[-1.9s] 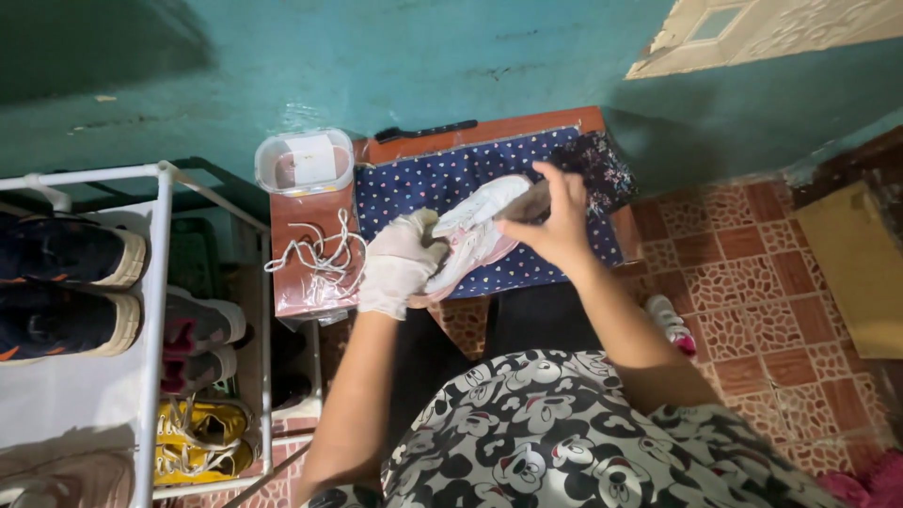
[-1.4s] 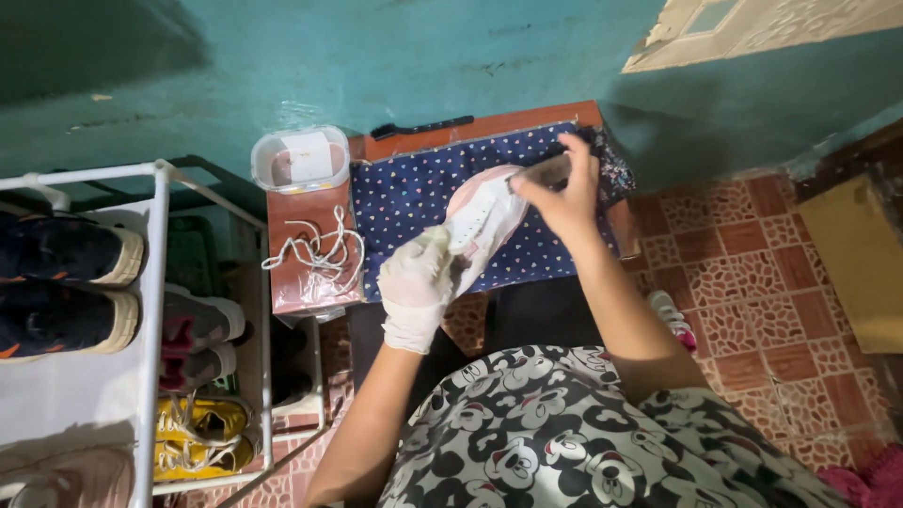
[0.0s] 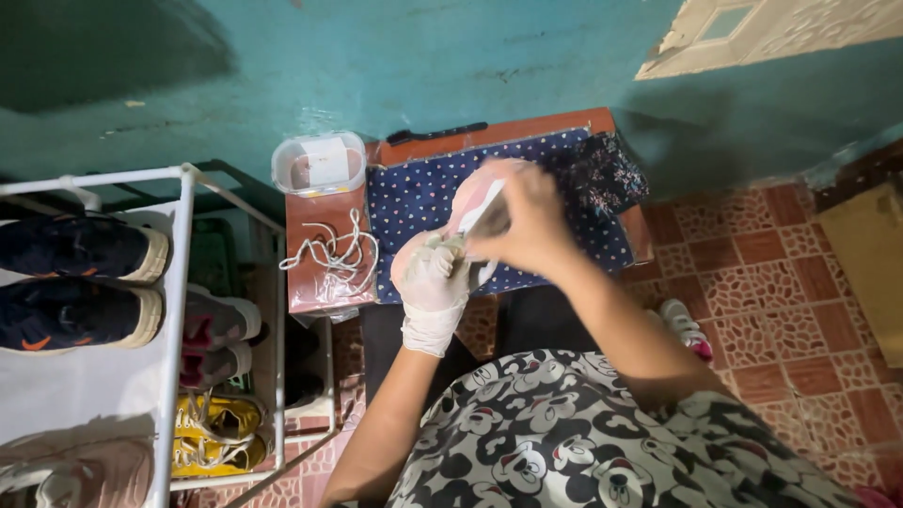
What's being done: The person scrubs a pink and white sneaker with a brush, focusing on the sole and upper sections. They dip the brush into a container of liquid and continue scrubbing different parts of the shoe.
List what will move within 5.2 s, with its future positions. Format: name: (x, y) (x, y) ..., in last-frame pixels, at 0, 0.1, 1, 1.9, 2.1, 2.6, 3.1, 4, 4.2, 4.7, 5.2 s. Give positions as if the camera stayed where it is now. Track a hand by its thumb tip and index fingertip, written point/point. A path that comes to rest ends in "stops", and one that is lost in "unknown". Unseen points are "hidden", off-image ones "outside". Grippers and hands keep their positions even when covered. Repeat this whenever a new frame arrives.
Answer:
pink and white sneaker: (463, 226) (462, 224) (462, 225) (474, 228) (463, 227) (477, 231) (458, 225) (453, 204) (452, 213) (450, 218) (449, 220)
wooden scrub brush: (491, 220) (491, 217) (480, 237) (550, 165) (501, 216) (557, 164) (548, 201) (471, 224) (494, 196) (467, 244) (476, 232)
left hand: (464, 241)/(459, 250) (461, 240)/(459, 254) (460, 258)/(434, 221) (462, 261)/(431, 218) (465, 260)/(431, 219) (471, 248)/(425, 206) (429, 226)/(390, 190) (459, 270)/(444, 239) (452, 271)/(442, 243) (436, 259)/(432, 219) (455, 252)/(396, 202)
right hand: (465, 246)/(480, 168) (466, 244)/(481, 166) (466, 272)/(464, 184) (521, 189)/(565, 115) (481, 248)/(493, 170) (522, 183)/(573, 114) (553, 199)/(580, 160) (450, 247)/(484, 186) (470, 218)/(508, 162) (447, 264)/(468, 212) (461, 249)/(487, 196)

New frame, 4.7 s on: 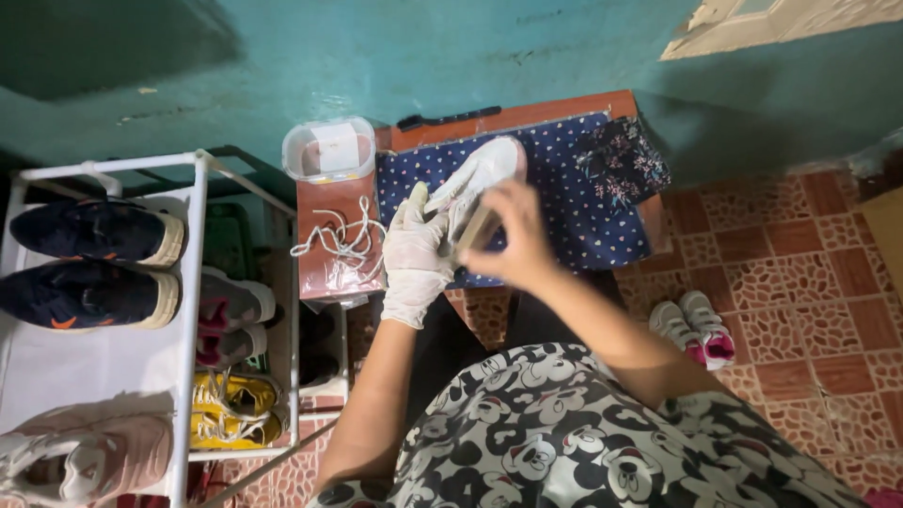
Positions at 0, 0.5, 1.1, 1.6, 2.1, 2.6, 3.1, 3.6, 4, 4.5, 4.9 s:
wooden scrub brush: (478, 230) (488, 219) (560, 176) (518, 199) (510, 210) (500, 223) (477, 255) (485, 214) (471, 231) (509, 199) (509, 201)
left hand: (447, 244)/(443, 205) (466, 238)/(410, 188) (472, 247)/(445, 211) (447, 230)/(420, 199) (421, 228)/(406, 199) (421, 224)/(408, 198) (417, 223)/(408, 201) (418, 223)/(407, 198) (441, 230)/(418, 198) (439, 231)/(419, 196) (432, 229)/(411, 194)
right hand: (458, 250)/(479, 198) (473, 236)/(499, 182) (538, 203)/(593, 139) (500, 228)/(519, 158) (487, 233)/(511, 187) (475, 244)/(506, 206) (462, 290)/(476, 244) (465, 237)/(493, 185) (456, 263)/(475, 196) (489, 229)/(519, 169) (490, 232)/(519, 172)

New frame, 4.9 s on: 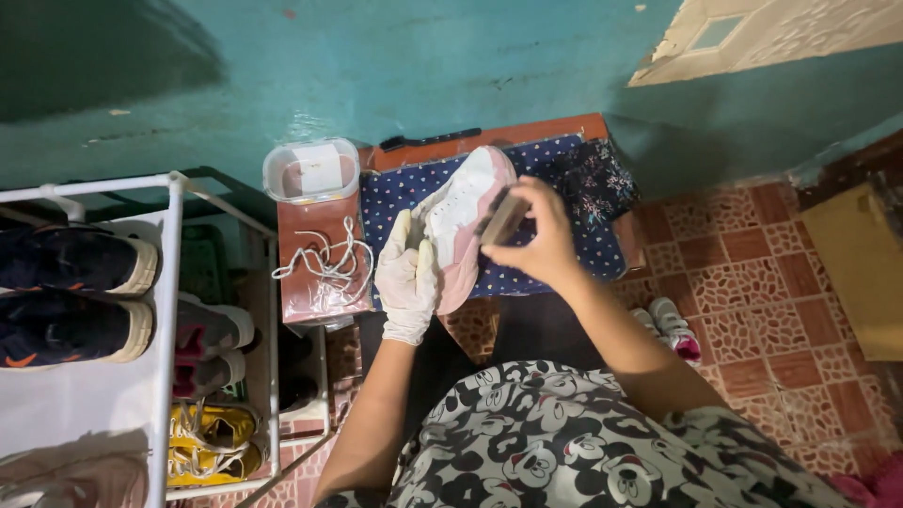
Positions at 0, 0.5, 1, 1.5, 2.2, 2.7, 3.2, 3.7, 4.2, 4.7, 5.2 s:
wooden scrub brush: (502, 219) (470, 263) (519, 162) (490, 213) (466, 262) (471, 300) (467, 263) (464, 265) (480, 237) (470, 252) (474, 261)
left hand: (425, 248)/(403, 213) (424, 247)/(429, 237) (423, 250)/(413, 221) (424, 247)/(403, 215) (410, 242)/(394, 214) (409, 242)/(393, 213) (404, 241)/(391, 217) (400, 241)/(392, 218) (406, 244)/(392, 220) (404, 242)/(391, 215) (407, 234)/(409, 228)
right hand: (484, 250)/(512, 190) (453, 301)/(469, 241) (502, 194)/(529, 130) (476, 245)/(496, 177) (456, 298)/(463, 238) (463, 339)/(462, 284) (457, 302)/(489, 243) (452, 307)/(468, 261) (464, 272)/(495, 214) (459, 288)/(471, 221) (466, 299)/(487, 235)

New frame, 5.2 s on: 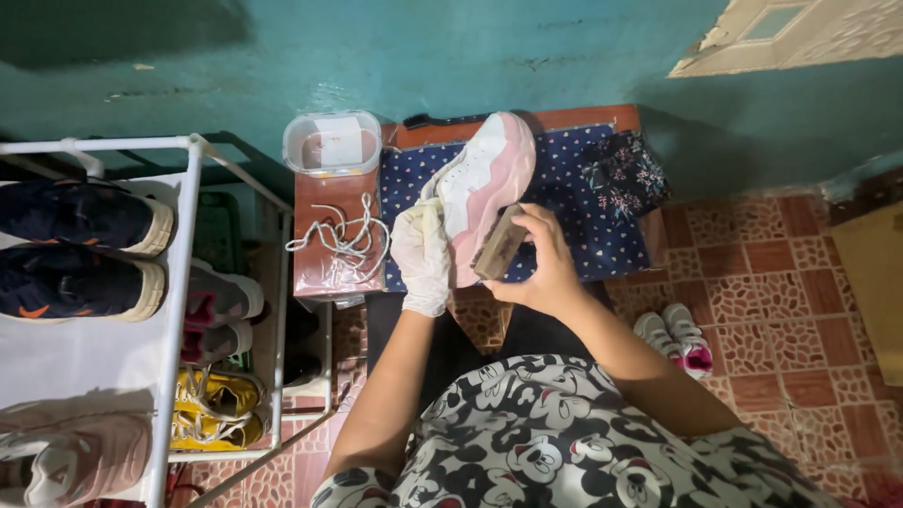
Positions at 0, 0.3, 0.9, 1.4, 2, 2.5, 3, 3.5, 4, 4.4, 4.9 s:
pink and white sneaker: (476, 196) (479, 194) (482, 196) (476, 200) (477, 199) (468, 194) (463, 194) (463, 188) (525, 175) (495, 192) (497, 197)
wooden scrub brush: (498, 244) (502, 244) (499, 247) (497, 228) (508, 232) (506, 273) (541, 233) (579, 134) (523, 251) (503, 262) (504, 254)
left hand: (432, 211)/(434, 205) (457, 230)/(448, 224) (483, 272)/(421, 211) (483, 265)/(445, 217) (486, 272)/(430, 217) (475, 277)/(415, 214) (470, 278)/(405, 217) (475, 285)/(398, 213) (535, 253)/(490, 190) (501, 267)/(446, 213) (491, 267)/(450, 218)
right hand: (486, 281)/(514, 218) (490, 281)/(513, 218) (480, 279)/(509, 218) (477, 254)/(508, 196) (496, 265)/(521, 199) (500, 314)/(517, 245) (529, 270)/(574, 206) (557, 153)/(618, 109) (501, 294)/(535, 223) (488, 294)/(505, 233) (482, 285)/(515, 221)

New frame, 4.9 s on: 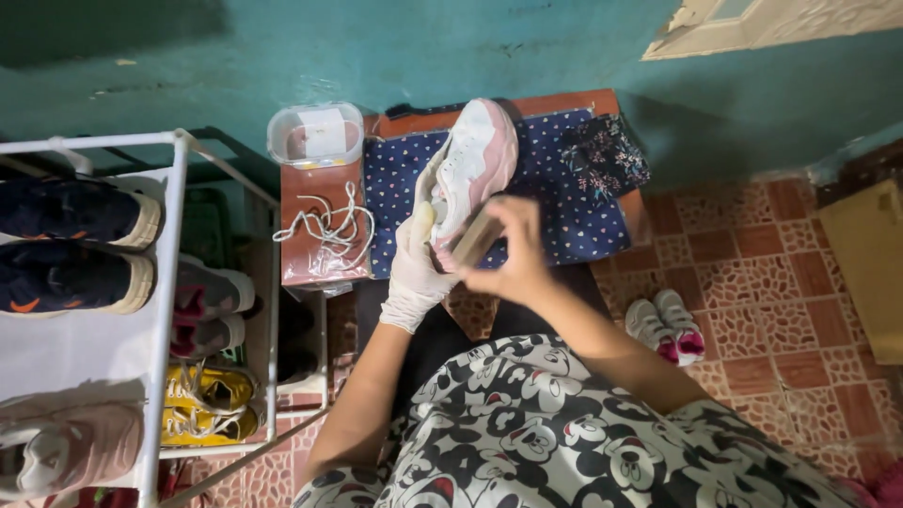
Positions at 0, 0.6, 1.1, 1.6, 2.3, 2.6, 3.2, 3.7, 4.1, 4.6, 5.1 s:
wooden scrub brush: (477, 237) (483, 241) (499, 228) (505, 228) (483, 264) (483, 267) (506, 217) (486, 263) (509, 243) (513, 231) (475, 252)
left hand: (467, 252)/(423, 203) (486, 256)/(446, 207) (470, 244)/(466, 217) (483, 255)/(452, 201) (472, 248)/(422, 201) (464, 256)/(415, 194) (464, 252)/(410, 202) (476, 240)/(454, 193) (481, 247)/(452, 202) (473, 253)/(435, 208) (480, 263)/(422, 204)
right hand: (457, 269)/(486, 204) (476, 279)/(491, 206) (487, 260)/(500, 189) (491, 260)/(513, 188) (475, 295)/(485, 229) (477, 303)/(484, 239) (489, 258)/(527, 181) (471, 301)/(489, 240) (514, 250)/(516, 219) (515, 229)/(520, 208) (448, 295)/(485, 204)

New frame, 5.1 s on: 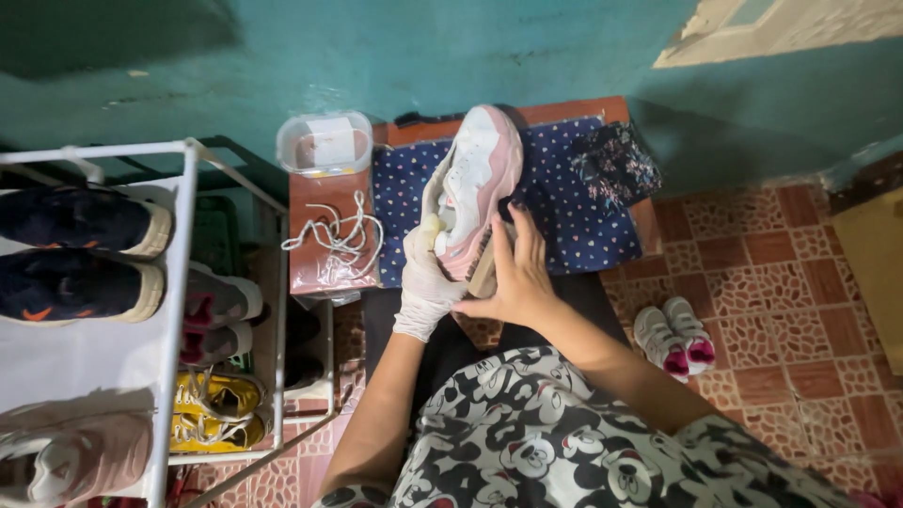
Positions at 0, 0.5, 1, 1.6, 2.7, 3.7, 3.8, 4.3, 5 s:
wooden scrub brush: (483, 262) (483, 255) (497, 234) (491, 245) (512, 247) (499, 274) (507, 270) (509, 269) (491, 267)
left hand: (487, 273)/(429, 215) (480, 272)/(424, 215) (478, 264)/(435, 222) (478, 257)/(437, 221) (481, 267)/(434, 220) (478, 267)/(434, 221) (479, 266)/(433, 222) (483, 262)/(441, 218) (483, 246)/(443, 231)
right hand: (455, 306)/(492, 215) (459, 292)/(480, 219) (470, 261)/(494, 202) (462, 268)/(486, 213) (484, 273)/(519, 217) (481, 313)/(498, 247) (489, 304)/(508, 240) (480, 307)/(518, 234) (469, 303)/(489, 247)

